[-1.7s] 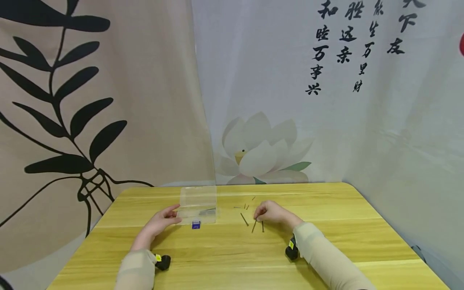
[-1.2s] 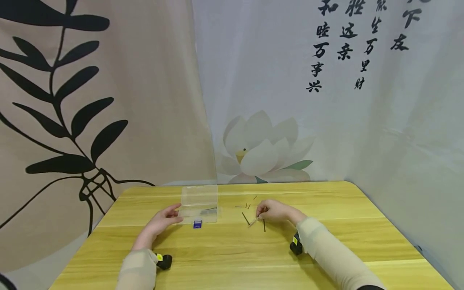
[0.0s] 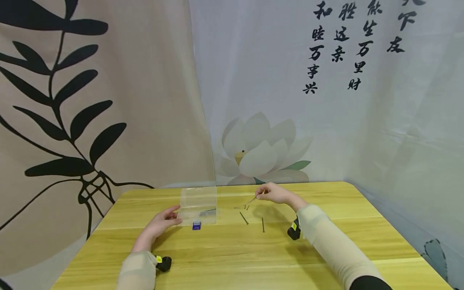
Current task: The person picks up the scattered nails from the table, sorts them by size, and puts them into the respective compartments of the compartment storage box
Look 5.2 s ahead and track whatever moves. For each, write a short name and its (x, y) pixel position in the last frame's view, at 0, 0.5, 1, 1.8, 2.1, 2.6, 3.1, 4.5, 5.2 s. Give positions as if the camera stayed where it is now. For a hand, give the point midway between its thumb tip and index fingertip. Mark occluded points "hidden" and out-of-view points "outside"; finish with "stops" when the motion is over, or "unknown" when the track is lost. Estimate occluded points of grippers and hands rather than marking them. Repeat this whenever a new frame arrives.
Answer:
long dark nail: (251, 201) (246, 201) (224, 198) (204, 205) (202, 207) hidden hidden hidden hidden
right hand: (252, 197) (241, 197) (226, 196) (206, 202) (202, 204) (204, 201) (227, 195) (258, 215) (261, 217)

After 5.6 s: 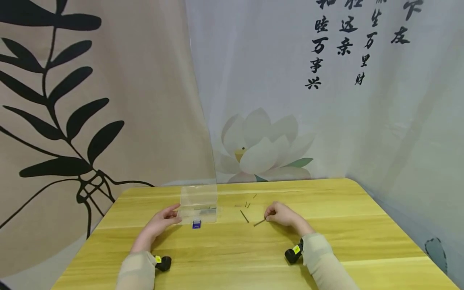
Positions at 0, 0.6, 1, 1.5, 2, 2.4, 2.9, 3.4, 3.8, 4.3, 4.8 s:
long dark nail: (260, 222) (259, 219) (259, 211) (259, 201) (258, 201) (254, 198) (228, 195) (205, 198) (200, 204) (201, 209) hidden
right hand: (261, 218) (261, 214) (261, 204) (261, 194) (260, 193) (255, 191) (229, 187) (204, 191) (197, 197) (198, 203) (210, 199)

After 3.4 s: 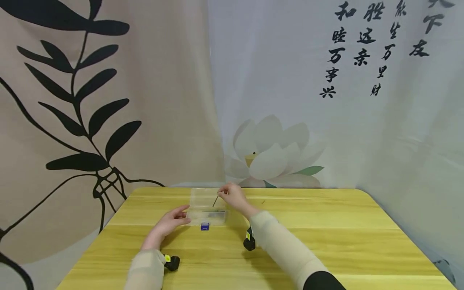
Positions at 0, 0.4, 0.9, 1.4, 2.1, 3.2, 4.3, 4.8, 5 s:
long dark nail: (215, 201) (210, 206) (211, 211) hidden hidden hidden hidden hidden hidden
long dark nail: (254, 221) (254, 221) (254, 221) (254, 221) (254, 221) (254, 220) (254, 217) (254, 213) (254, 206)
right hand: (214, 194) (208, 199) (208, 205) (220, 202) (251, 208) (252, 223) (256, 219) (256, 212) (257, 205)

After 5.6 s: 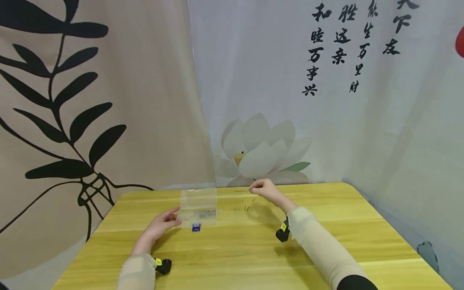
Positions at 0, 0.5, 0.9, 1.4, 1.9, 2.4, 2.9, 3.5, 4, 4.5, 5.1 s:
long dark nail: (243, 191) (232, 193) (222, 197) (208, 203) (198, 208) (194, 211) (193, 212) hidden hidden hidden hidden
right hand: (245, 190) (235, 191) (224, 195) (210, 201) (201, 205) (196, 208) (198, 204) (219, 195) (235, 193) (251, 193) (251, 197)

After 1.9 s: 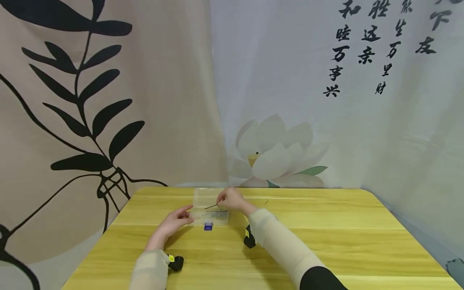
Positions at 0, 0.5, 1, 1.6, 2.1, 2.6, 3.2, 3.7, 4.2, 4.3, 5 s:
right hand: (214, 205) (209, 207) (211, 203) (232, 195) (248, 194) (264, 195) (264, 199) (265, 201) (265, 203) (265, 203) (267, 196)

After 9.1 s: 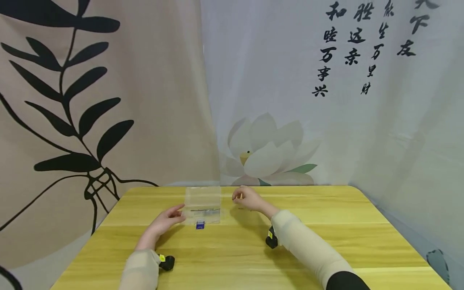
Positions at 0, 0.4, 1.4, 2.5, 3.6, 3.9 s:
short dark nail: (252, 210) (252, 210) (252, 209) (253, 207) (249, 195) (247, 195)
right hand: (228, 200) (244, 199) (248, 208) (251, 207) (247, 194) (245, 195)

